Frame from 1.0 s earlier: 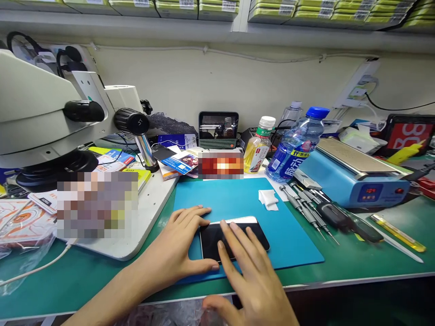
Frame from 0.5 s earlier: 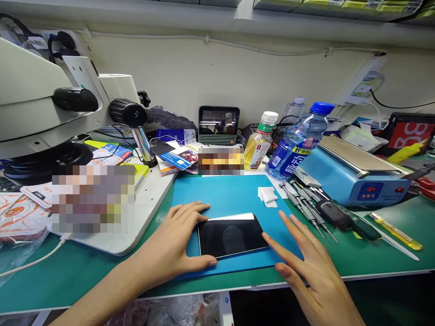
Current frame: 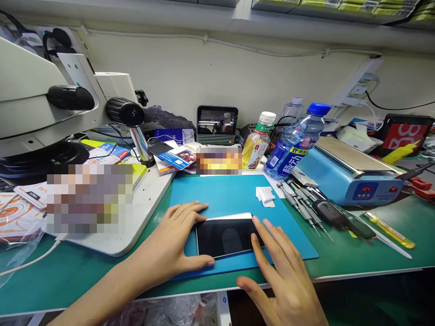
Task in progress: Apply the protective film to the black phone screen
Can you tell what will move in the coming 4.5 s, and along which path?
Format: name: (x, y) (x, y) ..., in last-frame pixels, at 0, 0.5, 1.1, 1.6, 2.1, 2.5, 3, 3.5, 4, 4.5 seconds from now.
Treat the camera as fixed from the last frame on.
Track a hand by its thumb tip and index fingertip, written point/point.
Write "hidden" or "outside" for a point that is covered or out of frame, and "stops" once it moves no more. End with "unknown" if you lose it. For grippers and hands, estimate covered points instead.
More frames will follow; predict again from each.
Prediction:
right hand: (237, 277)/(247, 236) (213, 285)/(228, 238) (216, 290)/(221, 239) (241, 285)/(240, 236) (225, 274)/(221, 235) (245, 271)/(238, 232) (238, 261)/(229, 234) (230, 271)/(227, 229) (248, 251)/(240, 223) (248, 267)/(240, 234)

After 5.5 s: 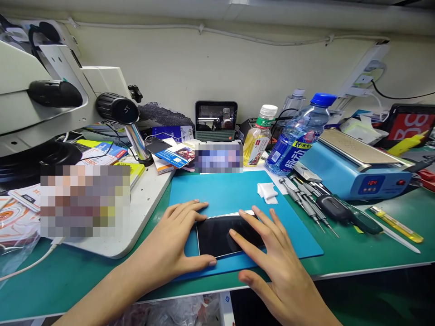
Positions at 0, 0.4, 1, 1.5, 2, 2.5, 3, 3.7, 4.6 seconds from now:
right hand: (235, 275)/(229, 230) (249, 252)/(236, 225) (248, 240)/(235, 227) (253, 253)/(242, 247) (245, 255)/(233, 241) (250, 242)/(236, 229) (252, 249)/(239, 243) (255, 245)/(240, 235) (251, 262)/(236, 248)

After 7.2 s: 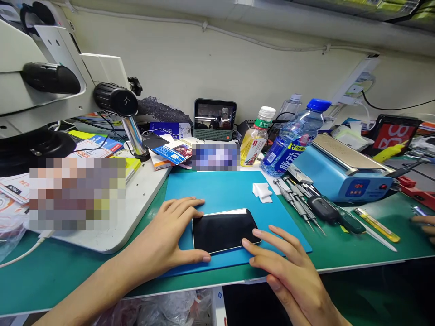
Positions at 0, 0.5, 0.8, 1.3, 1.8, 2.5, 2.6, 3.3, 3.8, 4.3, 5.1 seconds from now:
left hand: (210, 256)/(202, 221) (207, 254)/(204, 220) (203, 250)/(204, 219) (205, 251)/(203, 221) (204, 251)/(202, 220) (204, 250)/(202, 220) (203, 249)/(203, 219) (200, 249)/(202, 220) (203, 252)/(203, 219) stops
right hand: (271, 272)/(252, 262) (239, 277)/(220, 267) (254, 267)/(236, 260) (272, 259)/(258, 250) (230, 269)/(217, 254) (273, 263)/(261, 250) (266, 265)/(254, 252) (273, 264)/(259, 252) (259, 296)/(241, 261) (269, 271)/(254, 256) (264, 250)/(256, 218)

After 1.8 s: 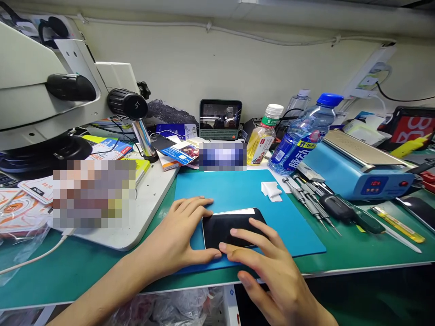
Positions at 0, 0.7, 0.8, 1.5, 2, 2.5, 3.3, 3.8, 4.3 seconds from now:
right hand: (243, 269)/(229, 253) (287, 264)/(274, 251) (279, 265)/(267, 253) (287, 265)/(272, 253) (274, 297)/(253, 262) (282, 272)/(267, 256) (277, 251)/(267, 218) (264, 245)/(258, 209) (276, 265)/(267, 222)

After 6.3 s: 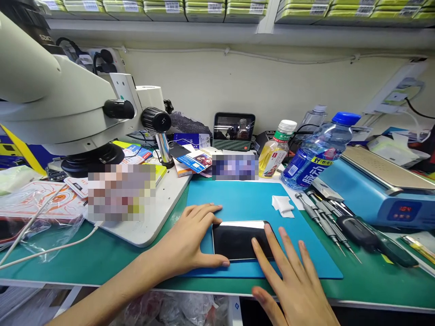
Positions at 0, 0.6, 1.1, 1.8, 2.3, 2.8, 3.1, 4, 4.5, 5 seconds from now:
small white cleaning wipe: (283, 206) (283, 206) (283, 206) (283, 206) (283, 206) (283, 206) (283, 206) (284, 216) (277, 244) (269, 222)
left hand: (227, 266)/(221, 228) (225, 264)/(220, 228) (224, 263)/(222, 226) (223, 261)/(223, 224) (224, 261)/(224, 224) (220, 256)/(223, 225) (223, 261)/(223, 225) (220, 255)/(222, 224) stops
right hand: (248, 283)/(251, 238) (239, 257)/(238, 235) (271, 233)/(268, 234) (245, 264)/(237, 238) (233, 277)/(222, 237) (226, 283)/(218, 245) (248, 268)/(234, 248) (293, 220)/(286, 216) (287, 260)/(272, 243) (279, 219)/(269, 217)

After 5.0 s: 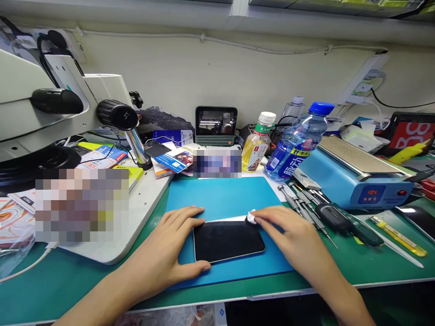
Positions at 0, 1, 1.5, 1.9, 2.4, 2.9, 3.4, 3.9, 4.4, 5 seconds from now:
small white cleaning wipe: (251, 217) (260, 199) (247, 245) (243, 232) (242, 228) (239, 226) (227, 218) (217, 219) (204, 218) (202, 216)
left hand: (203, 259)/(205, 225) (204, 261)/(211, 239) (204, 261)/(209, 240) (205, 261)/(209, 240) (205, 261)/(209, 240) (205, 262)/(209, 240) (205, 263)/(210, 239) (208, 263)/(210, 237) (209, 264)/(207, 229) (199, 255)/(205, 222)
right hand: (260, 214)/(252, 212) (263, 202)/(258, 203) (259, 277)/(248, 249) (250, 262)/(243, 235) (245, 260)/(240, 232) (242, 256)/(237, 230) (231, 249)/(227, 222) (220, 245)/(218, 220) (210, 250)/(208, 223) (194, 252)/(197, 225)

